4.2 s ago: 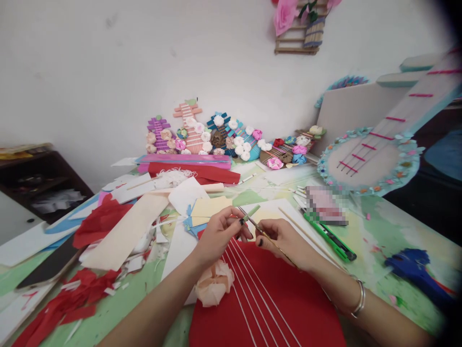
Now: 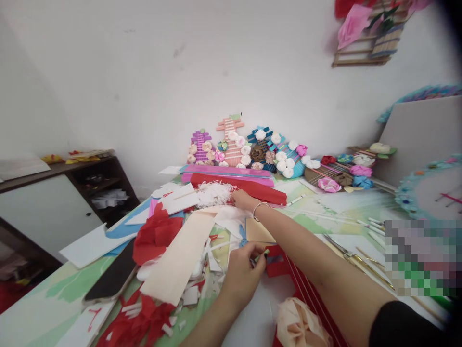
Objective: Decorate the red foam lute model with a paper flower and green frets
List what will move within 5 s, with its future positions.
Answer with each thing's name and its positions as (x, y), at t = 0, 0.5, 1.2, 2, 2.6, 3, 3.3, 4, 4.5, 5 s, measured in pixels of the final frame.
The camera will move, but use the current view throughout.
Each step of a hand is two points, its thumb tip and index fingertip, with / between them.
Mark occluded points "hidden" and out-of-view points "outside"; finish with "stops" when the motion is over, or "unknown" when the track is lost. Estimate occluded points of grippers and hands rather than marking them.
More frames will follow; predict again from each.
light green rolled paper fret: (265, 253) (268, 255) (273, 262) (274, 263) (277, 263) (298, 267) (304, 267) stops
light green rolled paper fret: hidden (283, 215) (290, 256) (292, 256) (289, 261) (293, 261) (295, 260) (296, 258) (297, 260) (302, 254)
left hand: (262, 258)/(271, 255) (267, 258)/(270, 259) (272, 262)/(275, 263) (275, 263)/(276, 265) (276, 267)/(273, 265) (293, 267)/(293, 265) (292, 267)/(300, 267) (285, 258)/(289, 260) (290, 257)/(297, 262) (301, 254)/(306, 257)
right hand: (229, 202)/(230, 197) (287, 216)/(276, 211) (297, 257)/(291, 258) (302, 253)/(294, 255) (298, 259)/(291, 263) (303, 258)/(289, 263) (307, 258)/(290, 262) (308, 250)/(295, 253) (400, 237)/(397, 236) (337, 267)/(325, 256)

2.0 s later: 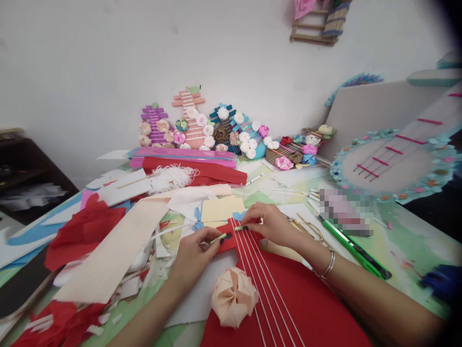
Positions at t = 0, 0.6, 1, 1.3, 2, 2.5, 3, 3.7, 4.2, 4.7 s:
light green rolled paper fret: (219, 238) (222, 238) (241, 238) (247, 237) (247, 238) (247, 238) (247, 238) hidden hidden hidden
light green rolled paper fret: (239, 228) (238, 234) (241, 233) (243, 232) (242, 230) (244, 232) (242, 226) (272, 248) (272, 253) (273, 252)
left hand: (221, 238)/(223, 240) (223, 241)/(221, 240) (238, 238)/(239, 237) (238, 239)/(244, 238) (232, 232)/(236, 233) (237, 230)/(244, 234) (242, 226)/(245, 228) (266, 251)/(273, 247) (267, 255)/(273, 255) (267, 256)/(271, 259)
right hand: (248, 225)/(241, 228) (246, 231)/(239, 235) (249, 229)/(236, 236) (253, 228)/(238, 235) (253, 222)/(241, 225) (311, 198)/(311, 198) (268, 232)/(262, 224) (279, 250)/(272, 246) (281, 250)/(273, 252) (284, 249)/(278, 250)

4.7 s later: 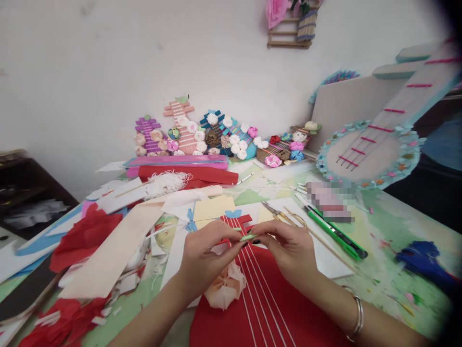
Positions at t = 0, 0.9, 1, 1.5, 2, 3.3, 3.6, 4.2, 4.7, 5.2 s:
light green rolled paper fret: (248, 237) (249, 241) (249, 249) (250, 260) (246, 264) (230, 232) (232, 232) (232, 241) (234, 247) (234, 247)
blue hot glue gun: (423, 262) (423, 262) (423, 262) (423, 262) (423, 262) hidden (412, 231) (308, 268) (307, 268) (304, 267)
left hand: (241, 240)/(243, 243) (243, 245)/(244, 239) (245, 253)/(247, 248) (247, 257)/(253, 262) (245, 264)/(246, 261) (231, 235)/(231, 233) (232, 236)/(234, 231) (239, 251)/(233, 242) (242, 257)/(234, 246) (242, 255)/(234, 246)
right hand: (259, 235)/(252, 235) (260, 235)/(253, 239) (261, 239)/(253, 247) (263, 245)/(256, 257) (261, 252)/(247, 265) unknown

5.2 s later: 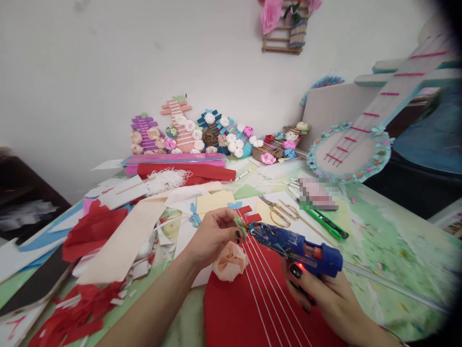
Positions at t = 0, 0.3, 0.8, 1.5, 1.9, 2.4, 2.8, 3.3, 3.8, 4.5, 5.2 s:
light green rolled paper fret: (241, 227) (239, 226) (238, 222) (236, 219) (235, 215) (243, 222) (251, 232) stops
blue hot glue gun: (297, 247) (299, 249) (301, 253) (301, 254) (305, 261) (309, 206) (273, 204) stops
left hand: (248, 233)/(240, 228) (247, 231)/(238, 225) (242, 226)/(238, 225) (241, 222)/(237, 223) (239, 217)/(235, 219) (247, 226)/(243, 224) (253, 242)/(249, 237) (252, 235)/(252, 232) (252, 238)/(252, 234) (252, 233)/(250, 234) (254, 232)/(253, 232)
right hand: (292, 268)/(298, 289) (292, 269)/(301, 291) (294, 270)/(296, 288) (296, 274)/(283, 275) (300, 280)/(286, 267) (283, 225)/(288, 224) (254, 223)/(255, 221) (257, 221)/(261, 217) stops

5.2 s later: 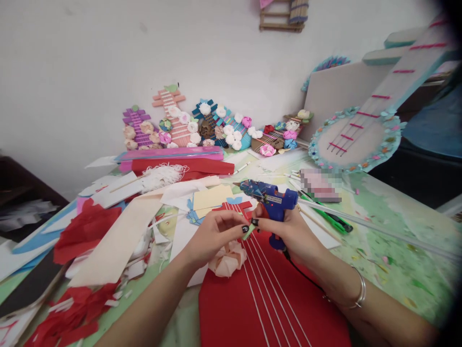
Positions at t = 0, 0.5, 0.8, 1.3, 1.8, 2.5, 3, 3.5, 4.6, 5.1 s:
light green rolled paper fret: (249, 230) (250, 229) (248, 229) (237, 218) (224, 203) (225, 203) (223, 201) (226, 205) (220, 198) (225, 200)
blue hot glue gun: (271, 198) (272, 197) (274, 197) (276, 198) (274, 211) (271, 215) (269, 220) (274, 214) (288, 204) (274, 209)
left hand: (252, 229)/(251, 230) (250, 231)/(250, 229) (248, 227)/(249, 226) (239, 217)/(241, 213) (224, 203)/(226, 198) (224, 203)/(226, 197) (222, 201)/(224, 195) (225, 204)/(227, 199) (220, 200)/(219, 196) (224, 206)/(225, 199)
right hand: (256, 221)/(258, 214) (256, 220)/(259, 213) (256, 218)/(259, 212) (261, 212)/(259, 209) (260, 226)/(257, 223) (256, 230)/(260, 234) (254, 236)/(261, 242) (259, 230)/(263, 230) (269, 216)/(271, 215) (267, 227)/(266, 214)

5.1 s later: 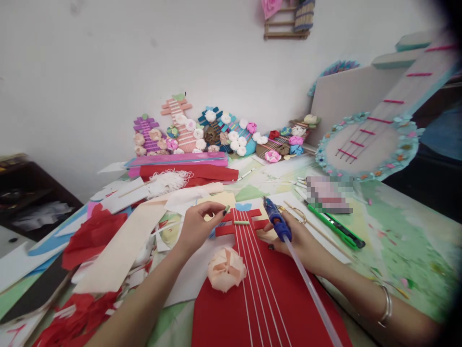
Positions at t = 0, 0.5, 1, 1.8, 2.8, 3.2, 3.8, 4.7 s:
light green rolled paper fret: (227, 210) (231, 217) (231, 221) (233, 225) (232, 226) (232, 226) stops
blue hot glue gun: (277, 221) (266, 226) (265, 229) (264, 232) (264, 233) (264, 233) stops
left hand: (226, 216)/(227, 209) (227, 218)/(235, 217) (227, 221)/(232, 222) (228, 225)/(233, 226) (226, 221)/(231, 230) (225, 226)/(233, 227) (224, 227)/(232, 229) (221, 224)/(234, 226)
right hand: (269, 240)/(270, 226) (263, 245)/(266, 237) (258, 242)/(265, 239) (259, 246)/(266, 242) (257, 243)/(265, 243) (258, 244)/(262, 242) (257, 245)/(265, 245) (257, 245)/(267, 247)

